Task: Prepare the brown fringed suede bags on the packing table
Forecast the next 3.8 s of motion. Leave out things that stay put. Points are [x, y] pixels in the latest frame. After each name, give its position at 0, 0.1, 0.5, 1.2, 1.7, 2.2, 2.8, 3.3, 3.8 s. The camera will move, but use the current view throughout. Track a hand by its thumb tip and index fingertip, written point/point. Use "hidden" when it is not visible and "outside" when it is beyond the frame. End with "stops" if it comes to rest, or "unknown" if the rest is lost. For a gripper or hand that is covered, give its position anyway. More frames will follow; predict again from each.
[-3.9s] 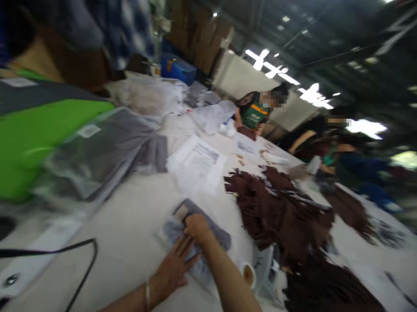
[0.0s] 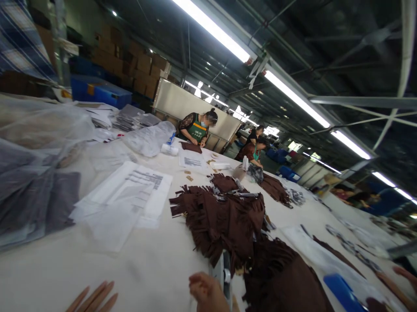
brown fringed suede bag: [233, 221] [233, 221] [228, 218] [219, 218] outside outside outside outside outside
right hand: [185, 294]/[185, 293] [215, 236]/[212, 235] [208, 218]/[209, 212] [234, 220]/[228, 213] outside outside outside outside outside

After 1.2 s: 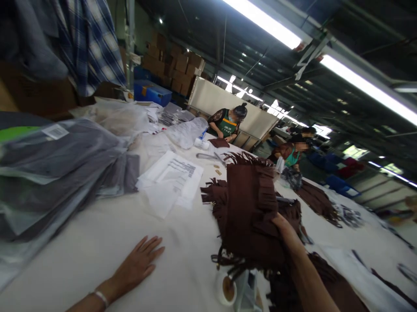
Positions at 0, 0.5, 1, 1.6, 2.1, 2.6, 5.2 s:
brown fringed suede bag: [251, 212] outside outside outside outside outside hidden
left hand: [154, 262]/[164, 250] [81, 276]/[96, 282] [54, 277]/[61, 282] outside [123, 236]/[130, 232] [114, 287]/[122, 276] unknown
right hand: [267, 217]/[260, 209] [181, 300]/[180, 296] [161, 307]/[168, 283] [148, 303]/[164, 274] [142, 309]/[152, 279] outside unknown

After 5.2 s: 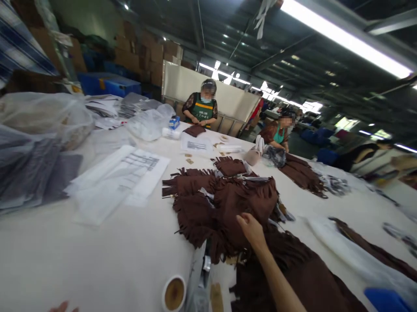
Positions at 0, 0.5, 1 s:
brown fringed suede bag: [197, 217] [197, 222] [184, 203]

